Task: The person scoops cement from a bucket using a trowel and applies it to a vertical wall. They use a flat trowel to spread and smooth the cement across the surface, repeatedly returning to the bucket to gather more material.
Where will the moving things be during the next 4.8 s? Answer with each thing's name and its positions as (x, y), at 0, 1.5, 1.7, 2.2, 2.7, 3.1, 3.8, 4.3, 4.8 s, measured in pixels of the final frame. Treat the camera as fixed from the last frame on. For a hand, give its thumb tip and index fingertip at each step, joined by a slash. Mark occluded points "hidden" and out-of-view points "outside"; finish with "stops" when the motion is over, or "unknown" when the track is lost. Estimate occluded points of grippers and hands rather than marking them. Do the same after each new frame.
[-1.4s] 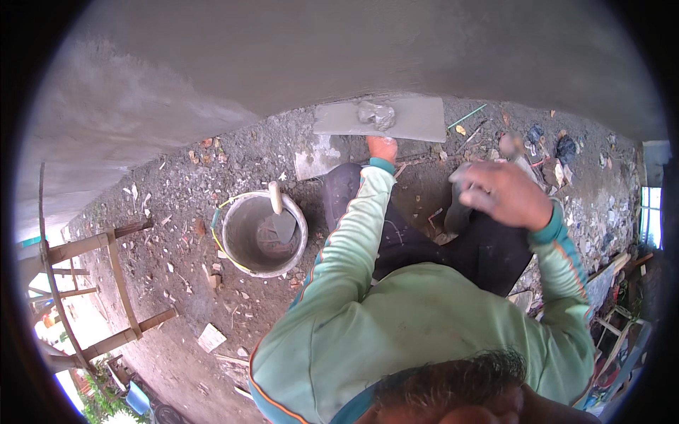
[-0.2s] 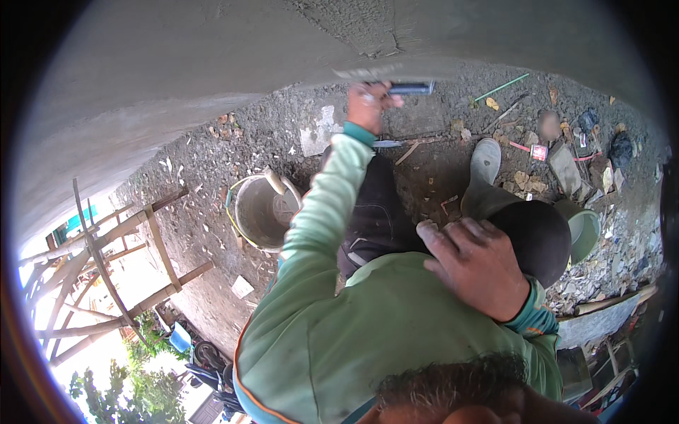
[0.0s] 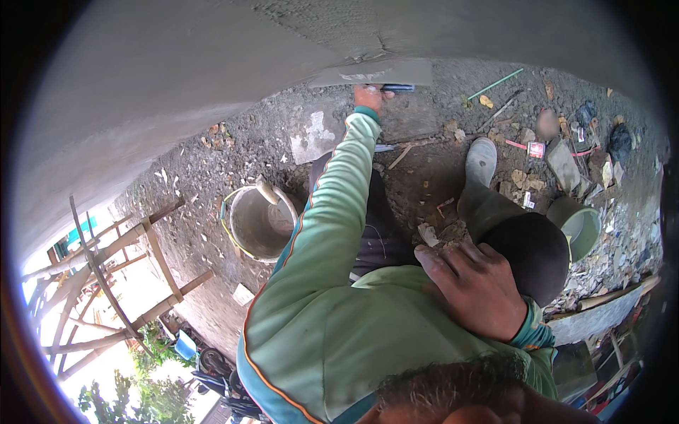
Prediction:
flat rectangular plastering trowel: (373, 75) outside (423, 63) (449, 51) (434, 73) (395, 74) hidden (343, 84) (310, 64)
left hand: (379, 79)/(377, 72) outside (420, 73)/(418, 64) (446, 60)/(441, 54) (438, 76)/(437, 65) (396, 77)/(394, 73) (125, 3)/outside (340, 87)/(342, 82) (309, 68)/(316, 67)
right hand: (436, 288)/(428, 253) (446, 286)/(440, 250) (449, 288)/(442, 260) (472, 278)/(469, 242) (457, 279)/(455, 243) (474, 268)/(466, 233) (434, 278)/(427, 231) (439, 277)/(430, 240) (437, 275)/(430, 237)

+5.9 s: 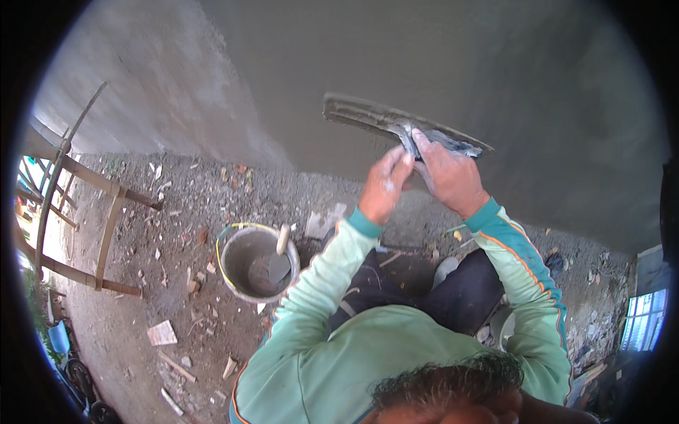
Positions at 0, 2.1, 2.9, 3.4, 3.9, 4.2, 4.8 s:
flat rectangular plastering trowel: (406, 125) (450, 13) (388, 186) (396, 127) (406, 72) (363, 176) (348, 134)
left hand: (411, 163)/(409, 153) (422, 246)/(416, 238) (395, 273)/(389, 262) (402, 266)/(394, 258) (410, 263)/(404, 254) (411, 266)/(408, 263) (400, 266)/(396, 260)
right hand: (417, 163)/(418, 132) (366, 14)/outside (389, 200)/(395, 194) (390, 145)/(397, 134) (405, 106)/(411, 95) (364, 192)/(371, 185) (342, 151)/(351, 143)

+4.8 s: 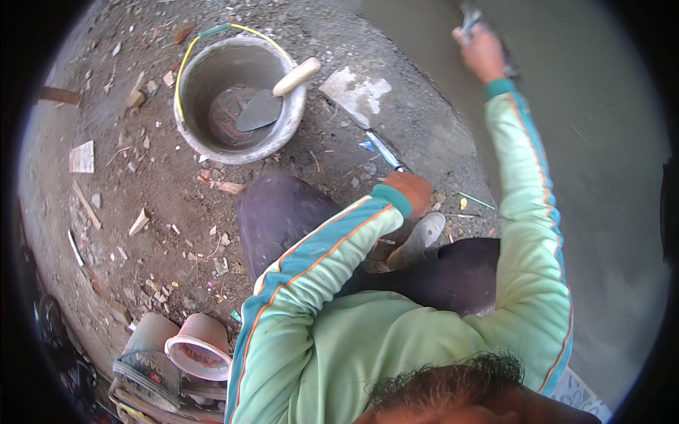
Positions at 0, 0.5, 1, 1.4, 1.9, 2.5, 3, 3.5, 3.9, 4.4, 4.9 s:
flat rectangular plastering trowel: (477, 23) (546, 59) (440, 82) (506, 63) (452, 45) (402, 36) outside (429, 36) (422, 59) outside hidden
left hand: (418, 205)/(414, 192) (431, 212)/(423, 197) (429, 209)/(429, 198) (436, 217)/(435, 207) (445, 213)/(443, 201) (433, 198)/(432, 194) (421, 181)/(419, 179) (426, 178)/(425, 176) (431, 190)/(432, 185) (419, 192)/(416, 179) (416, 187)/(406, 170)
right hand: (455, 31)/(467, 34) (524, 69)/(529, 65) (426, 95)/(437, 96) (496, 71)/(504, 75) unknown

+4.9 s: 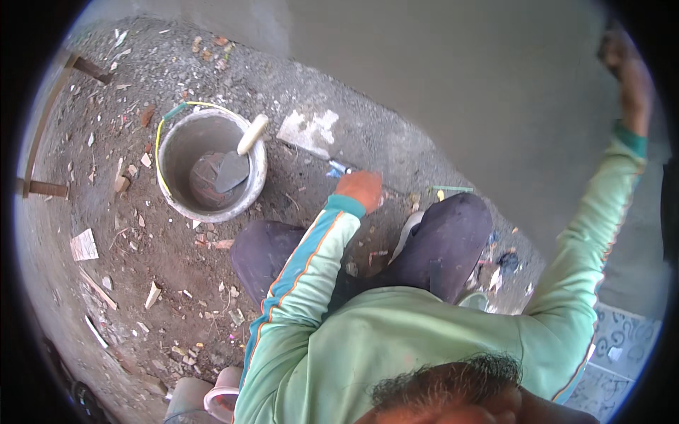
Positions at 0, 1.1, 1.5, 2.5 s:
flat rectangular plastering trowel: (613, 45) (610, 80) (646, 104) hidden
left hand: (382, 196)/(369, 185) (380, 197)/(367, 184) (386, 121)/(375, 104) (351, 16)/(341, 7)
right hand: (571, 40)/(571, 33) (614, 57)/(613, 62) unknown

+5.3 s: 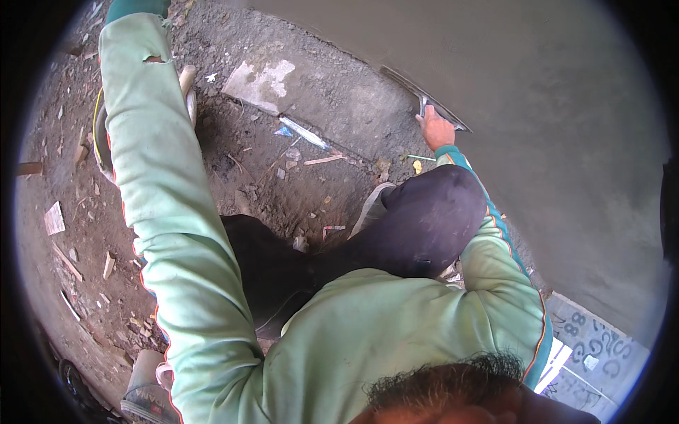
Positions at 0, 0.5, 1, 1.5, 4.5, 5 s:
flat rectangular plastering trowel: (425, 100) hidden (448, 101) (632, 92) (360, 51) outside

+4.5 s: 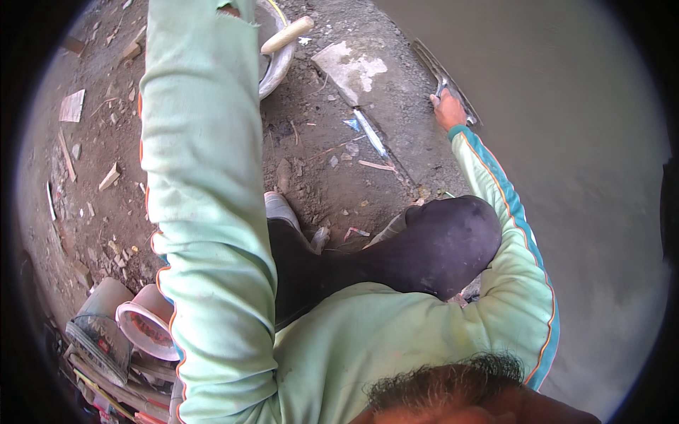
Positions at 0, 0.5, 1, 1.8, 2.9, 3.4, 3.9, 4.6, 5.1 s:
flat rectangular plastering trowel: (446, 82) (526, 44) hidden (509, 101) hidden hidden hidden (532, 143) hidden
right hand: (432, 96)/(443, 99) (500, 52)/(514, 55) unknown

